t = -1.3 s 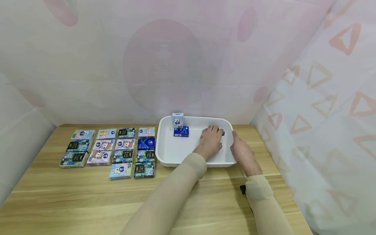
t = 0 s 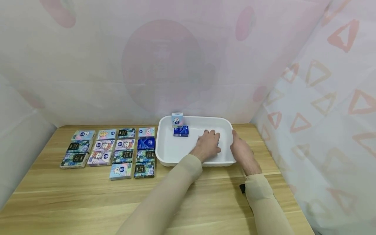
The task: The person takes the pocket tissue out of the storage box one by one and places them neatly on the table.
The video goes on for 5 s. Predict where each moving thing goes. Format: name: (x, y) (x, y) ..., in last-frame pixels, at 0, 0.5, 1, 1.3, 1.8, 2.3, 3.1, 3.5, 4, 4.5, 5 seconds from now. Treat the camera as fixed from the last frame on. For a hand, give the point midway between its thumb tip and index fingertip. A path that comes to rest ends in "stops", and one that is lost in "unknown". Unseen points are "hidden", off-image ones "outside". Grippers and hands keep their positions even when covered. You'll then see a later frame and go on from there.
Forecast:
dark green floral tissue pack: (210, 139) (205, 140) (186, 135) (176, 136) (156, 138) (130, 145) (105, 157) (97, 164) (96, 170) stops
left hand: (213, 144) (204, 143) (188, 139) (178, 140) (160, 137) (136, 144) (110, 157) (102, 164) (98, 170) (97, 176) (96, 174)

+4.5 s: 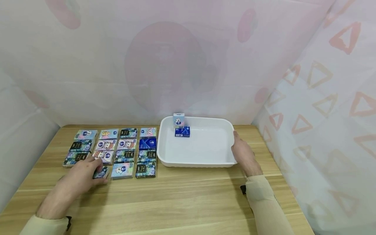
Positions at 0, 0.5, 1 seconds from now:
left hand: (99, 175) (98, 173) (127, 158)

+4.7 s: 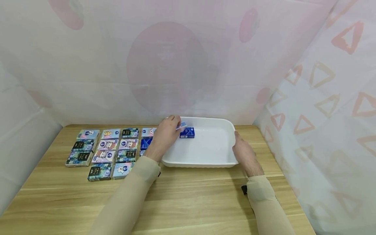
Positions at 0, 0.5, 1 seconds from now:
light blue cartoon tissue pack: (180, 126) (166, 130) (149, 131)
left hand: (177, 127) (163, 126) (146, 129)

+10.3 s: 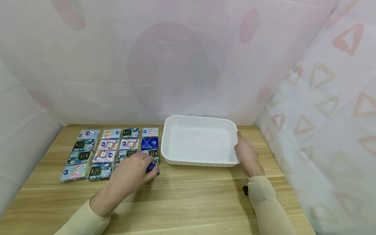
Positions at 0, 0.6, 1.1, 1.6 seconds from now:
dark blue tissue pack: (149, 168) (149, 180) stops
left hand: (150, 166) (151, 176) (151, 184) (150, 183)

